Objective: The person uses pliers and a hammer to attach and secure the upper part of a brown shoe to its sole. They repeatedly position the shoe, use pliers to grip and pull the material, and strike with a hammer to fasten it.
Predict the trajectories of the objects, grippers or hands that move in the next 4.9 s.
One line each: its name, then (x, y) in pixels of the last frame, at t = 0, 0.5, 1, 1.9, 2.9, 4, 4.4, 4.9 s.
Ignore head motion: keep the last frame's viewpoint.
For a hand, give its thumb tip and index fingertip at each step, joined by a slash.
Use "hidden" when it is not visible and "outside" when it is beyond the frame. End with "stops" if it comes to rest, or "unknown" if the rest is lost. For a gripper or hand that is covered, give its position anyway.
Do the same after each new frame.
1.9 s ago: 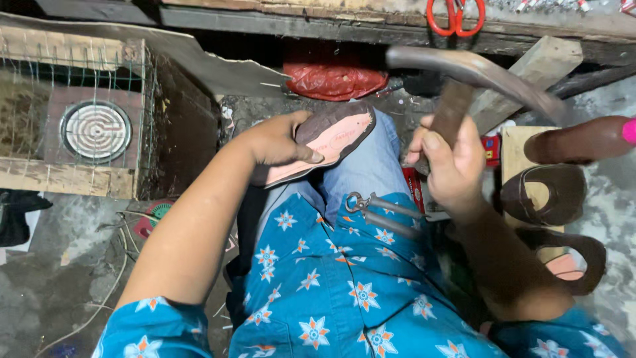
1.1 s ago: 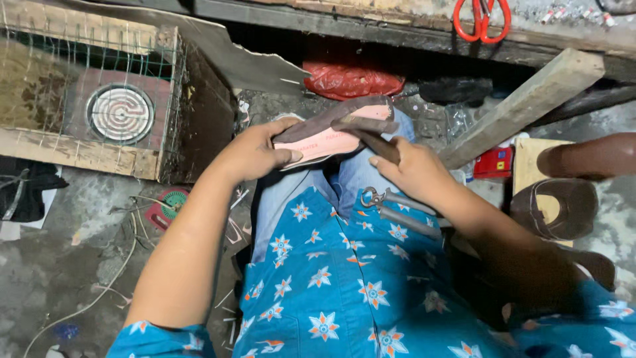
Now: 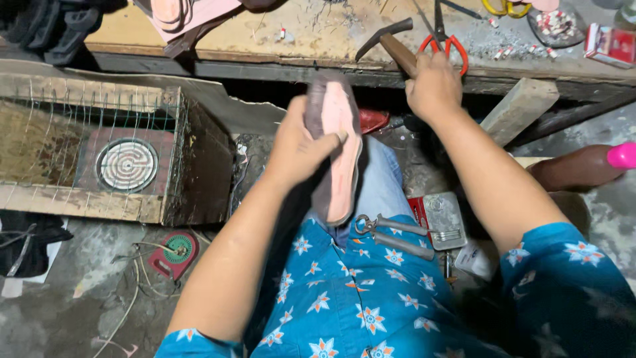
brown shoe on wooden last: (334, 149) (292, 176) (312, 169) (320, 178) (320, 177) (315, 169) (307, 172) (310, 174)
wooden-handled hammer: (402, 58) (408, 75) stops
gray-handled pliers: (392, 233) (392, 233) (392, 233) (382, 196) (369, 190) (364, 203) (329, 207) (326, 210)
left hand: (339, 137)/(321, 107) (271, 180)/(231, 164) (313, 172)/(300, 159) (335, 184)/(330, 162) (330, 180)/(326, 163) (295, 192)/(298, 160) (301, 205)/(292, 165) (305, 209)/(299, 168)
right hand: (407, 80)/(418, 50) (329, 175)/(327, 158) (322, 155)/(327, 154) (375, 204)/(385, 187) (365, 201)/(378, 191) (350, 206)/(344, 204) (324, 218)/(320, 214) (329, 213)/(323, 192)

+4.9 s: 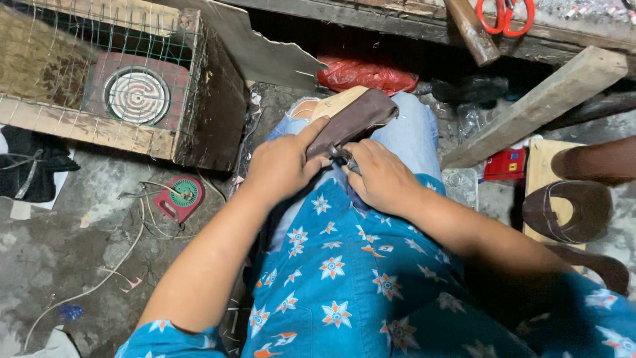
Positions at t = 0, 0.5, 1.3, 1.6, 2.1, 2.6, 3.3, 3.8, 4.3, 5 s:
brown shoe on wooden last: (336, 127) (337, 121) (342, 125) (341, 119) (341, 121) (341, 124) (349, 122) stops
gray-handled pliers: (351, 167) (343, 159) (359, 166) (353, 150) (361, 170) (356, 155) (365, 175) (370, 180) (369, 163) (387, 199)
left hand: (326, 165)/(324, 120) (328, 144)/(328, 113) (330, 153)/(330, 121) (332, 129)/(329, 107) (328, 157)/(339, 115) (333, 152)/(338, 117) (340, 143)/(345, 110) (336, 157)/(345, 109) (338, 166)/(350, 121) (339, 137)/(340, 105)
right hand: (350, 172)/(347, 149) (352, 174)/(356, 161) (361, 178)/(363, 164) (360, 158)/(361, 139) (350, 167)/(352, 167) (353, 165)/(359, 146) (360, 168)/(347, 154) (363, 177)/(346, 165) (362, 173)/(361, 165) (385, 214)/(379, 178)

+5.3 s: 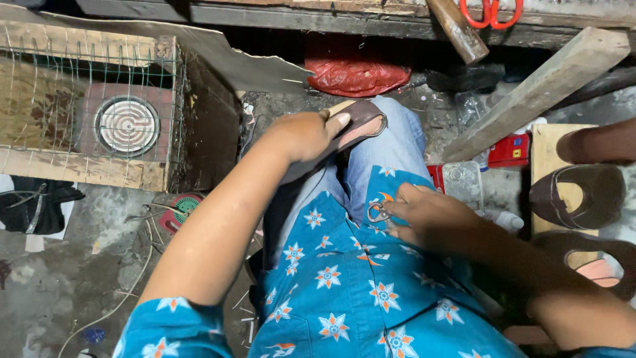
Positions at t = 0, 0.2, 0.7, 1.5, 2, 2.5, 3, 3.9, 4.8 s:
brown shoe on wooden last: (338, 131) (338, 133) (326, 137) (330, 143) (330, 140) (329, 140) (328, 136) (320, 136) (317, 131)
wooden-handled hammer: (453, 22) (453, 22) (446, 11) (418, 137) (372, 159) (386, 185) (393, 137) (344, 144) (397, 81)
left hand: (346, 120)/(326, 120) (357, 121)/(328, 125) (316, 177)/(300, 121) (309, 166)/(310, 147) (311, 163)/(311, 141) (308, 162)/(309, 142) (308, 157)/(309, 138) (298, 165)/(293, 126) (298, 160)/(293, 129)
right hand: (393, 235)/(383, 207) (388, 234)/(389, 213) (423, 65)/(447, 21) (397, 160)/(403, 149) (377, 177)/(396, 164) (349, 182)/(356, 160) (395, 151)/(412, 136) (361, 165)/(356, 122) (411, 105)/(414, 58)

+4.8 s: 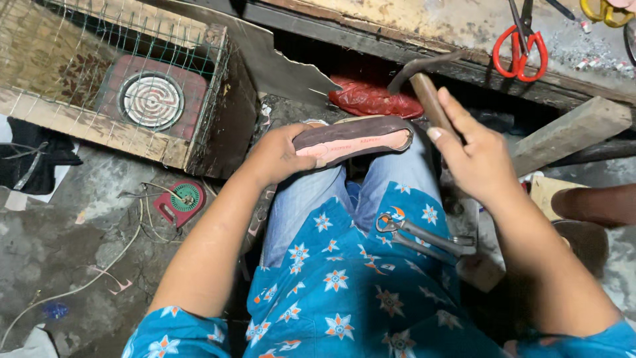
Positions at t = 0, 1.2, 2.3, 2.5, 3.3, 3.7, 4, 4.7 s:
brown shoe on wooden last: (343, 142) (335, 125) (306, 135) (305, 133) (312, 140) (299, 125) (297, 126) (310, 141)
wooden-handled hammer: (435, 109) (461, 42) (465, 49) stops
left hand: (320, 166)/(320, 136) (315, 159)/(311, 134) (276, 117)/(321, 115) (276, 120)/(317, 115) (280, 119)/(321, 121) (263, 108)/(310, 105) (259, 110)/(308, 107) (317, 142)/(300, 127)
right hand: (437, 134)/(447, 93) (451, 66)/(467, 28) (359, 188)/(354, 185) (358, 204)/(351, 209) (357, 196)/(348, 181) (359, 205)/(356, 192) (359, 205)/(357, 194) (330, 107)/(318, 103)

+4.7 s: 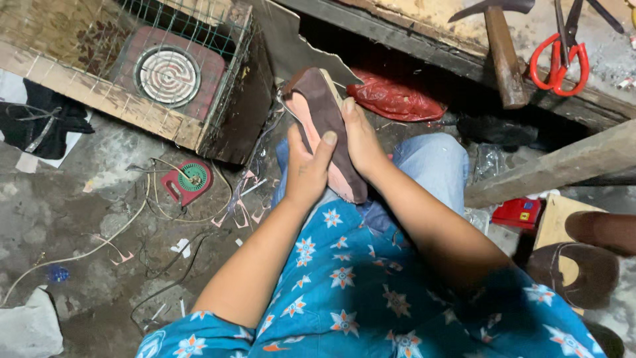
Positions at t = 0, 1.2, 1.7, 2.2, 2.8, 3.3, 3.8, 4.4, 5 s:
brown shoe on wooden last: (326, 134) (352, 197) (350, 142) (341, 147) (345, 187) (371, 184) (354, 180) (332, 188) (342, 171)
left hand: (334, 136)/(318, 119) (344, 148)/(373, 137) (319, 121)/(343, 112) (321, 124)/(338, 120) (359, 151)/(372, 165) (360, 156)/(384, 157) (329, 153)/(356, 151) (313, 168)/(317, 149) (364, 214)/(314, 155)
right hand: (350, 101)/(337, 96) (370, 207)/(354, 181) (384, 187)/(374, 179) (385, 187)/(373, 178) (352, 147)/(356, 144) (406, 120)/(373, 135) (370, 128)/(344, 131) (344, 151)/(328, 159) (404, 104)/(367, 126)

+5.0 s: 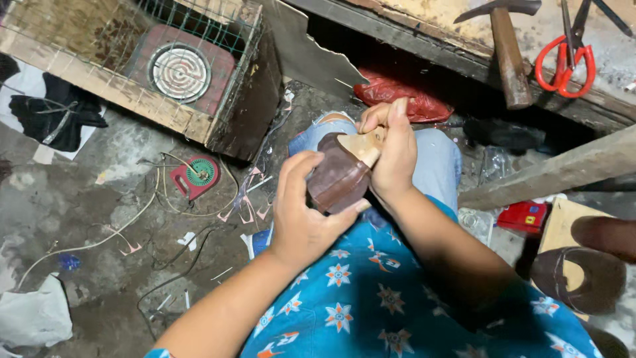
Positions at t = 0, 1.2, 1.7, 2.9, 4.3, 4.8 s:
brown shoe on wooden last: (346, 167) (316, 173) (321, 180) (297, 179) (319, 130) (330, 138)
wooden-handled hammer: (509, 54) (471, 60) (361, 130) (502, 45) stops
gray-handled pliers: (419, 238) (419, 238) (419, 238) (419, 238) (349, 193) (362, 209)
left hand: (367, 209)/(319, 150) (289, 87)/(311, 104) (303, 92)/(318, 111) (263, 95)/(288, 112) (317, 74)/(324, 89) (326, 92)/(325, 106)
right hand: (409, 103)/(372, 125) (461, 105)/(460, 88) (378, 159)/(385, 137) (366, 158)/(366, 140) (356, 195)/(317, 176) (355, 201)/(326, 189)

